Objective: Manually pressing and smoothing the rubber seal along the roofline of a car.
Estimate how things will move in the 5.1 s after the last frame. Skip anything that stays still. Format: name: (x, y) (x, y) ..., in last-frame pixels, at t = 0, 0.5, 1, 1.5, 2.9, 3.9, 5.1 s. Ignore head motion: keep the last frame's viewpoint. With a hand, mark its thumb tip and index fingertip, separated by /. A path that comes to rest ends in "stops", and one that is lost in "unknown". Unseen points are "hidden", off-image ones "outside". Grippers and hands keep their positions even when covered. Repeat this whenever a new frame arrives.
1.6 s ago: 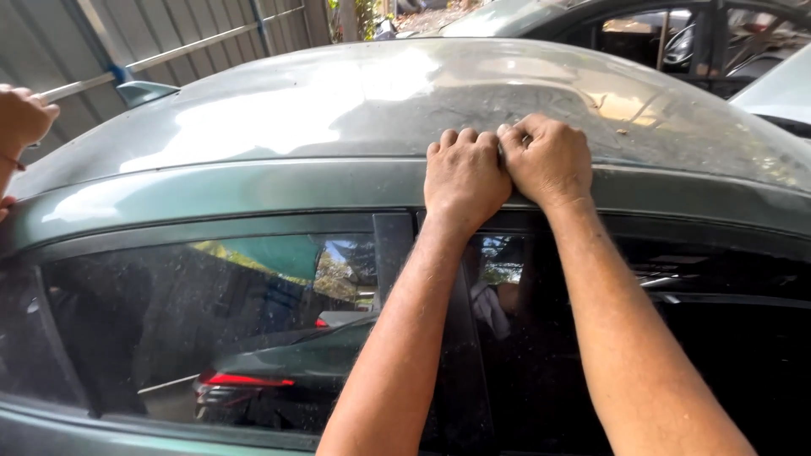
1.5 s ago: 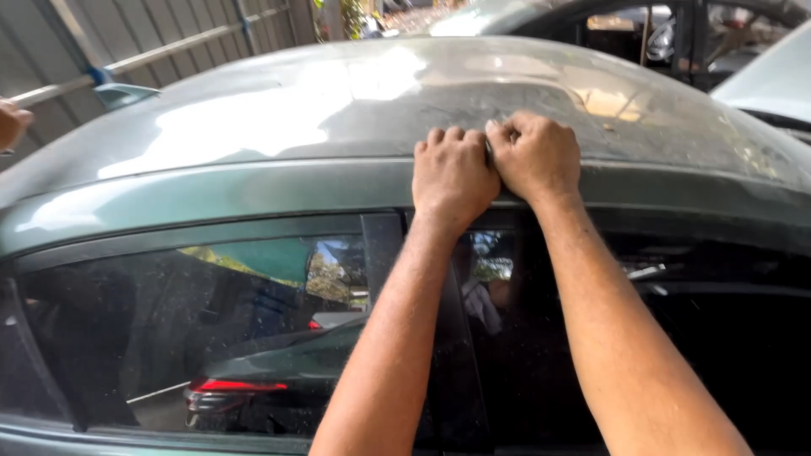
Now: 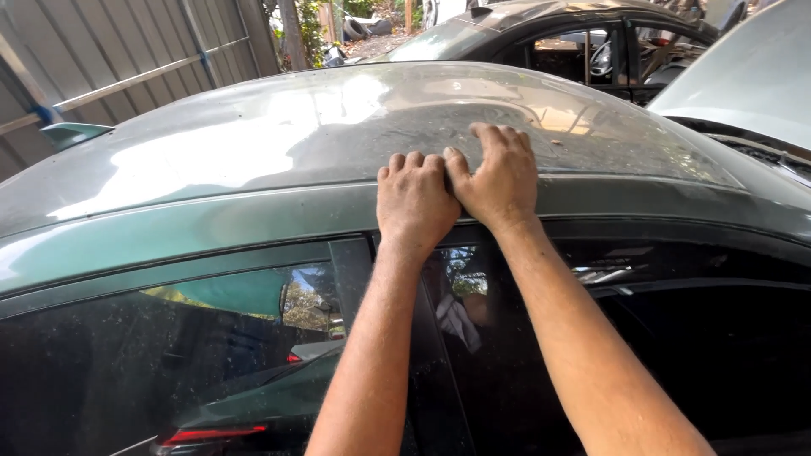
right hand: (451, 155)/(472, 131) (450, 150)/(466, 142) (456, 153)/(462, 159) (468, 150)/(520, 107) (467, 151)/(517, 110) (457, 147)/(459, 153) (459, 151)/(466, 144)

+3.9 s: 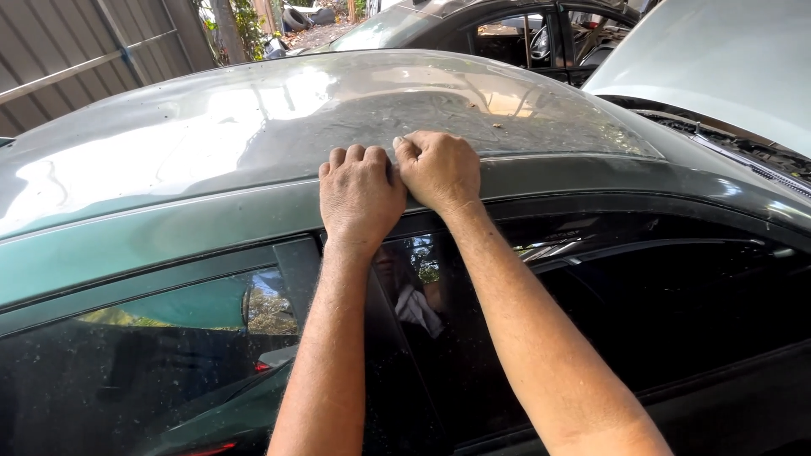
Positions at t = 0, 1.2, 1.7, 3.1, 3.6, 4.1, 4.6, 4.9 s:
right hand: (399, 139)/(403, 144) (402, 142)/(409, 135) (413, 146)/(450, 97) (410, 134)/(422, 132) stops

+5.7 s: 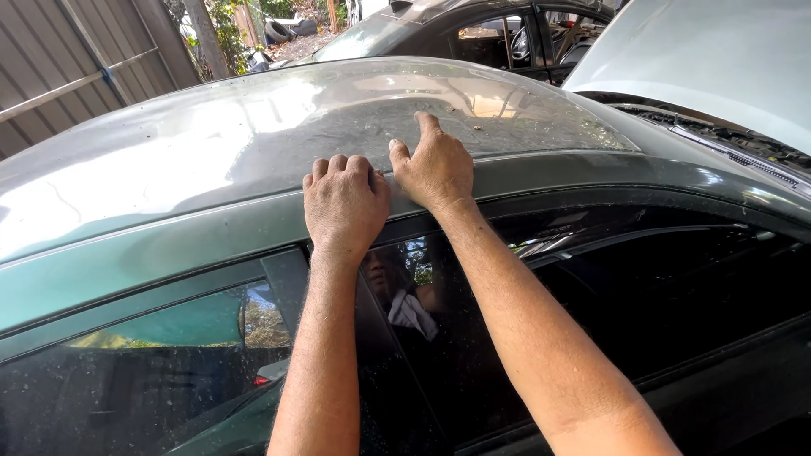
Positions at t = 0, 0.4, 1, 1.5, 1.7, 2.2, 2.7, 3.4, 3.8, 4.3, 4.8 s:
right hand: (396, 145)/(425, 113) (401, 142)/(458, 87) (402, 143)/(448, 95) (403, 145)/(443, 102) (401, 144)/(442, 101) (399, 145)/(426, 118) (401, 145)/(444, 101) (404, 146)/(437, 110) (403, 145)/(434, 112) (404, 146)/(435, 115) (404, 142)/(434, 82)

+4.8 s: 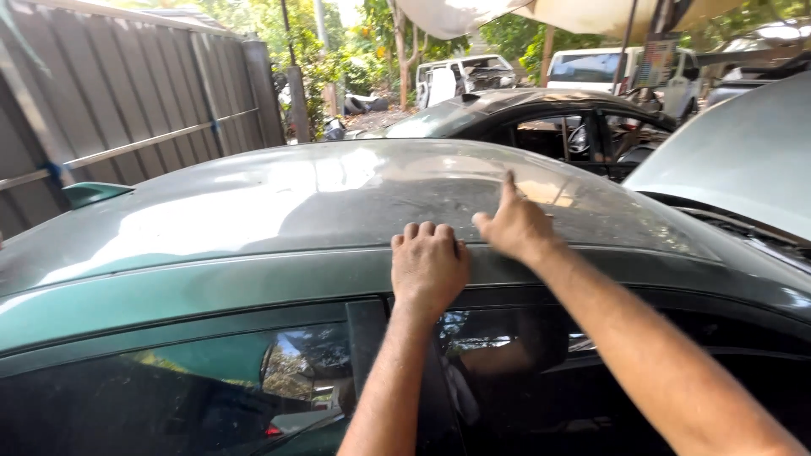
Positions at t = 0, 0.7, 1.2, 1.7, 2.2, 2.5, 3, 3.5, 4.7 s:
left hand: (460, 241)/(446, 240) (464, 244)/(451, 242) (464, 245)/(450, 242) (454, 245)/(440, 246) (455, 247)/(437, 247) (456, 246)/(437, 245) (457, 246)/(438, 245) (456, 248)/(438, 250) (452, 248)/(433, 253)
right hand: (480, 216)/(512, 165) (496, 183)/(539, 156) (530, 275)/(573, 209) (565, 231)/(595, 207) outside/(761, 401) (621, 428)/(679, 381) (570, 238)/(603, 200) (598, 227)/(608, 228) (601, 230)/(608, 230)

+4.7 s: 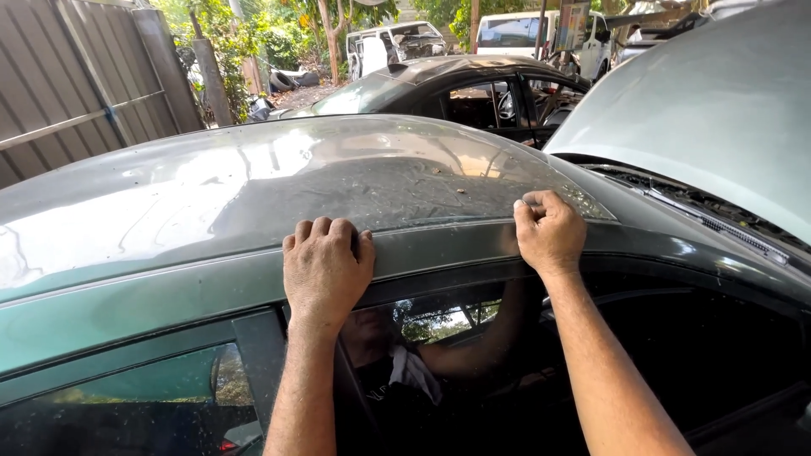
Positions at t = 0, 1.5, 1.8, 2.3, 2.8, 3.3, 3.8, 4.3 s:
right hand: (518, 203)/(524, 203) (507, 206)/(548, 168) (515, 204)/(513, 211) (518, 203)/(520, 213) (519, 202)/(521, 215) (520, 204)/(522, 212) (512, 209)/(521, 172) (516, 204)/(520, 190)

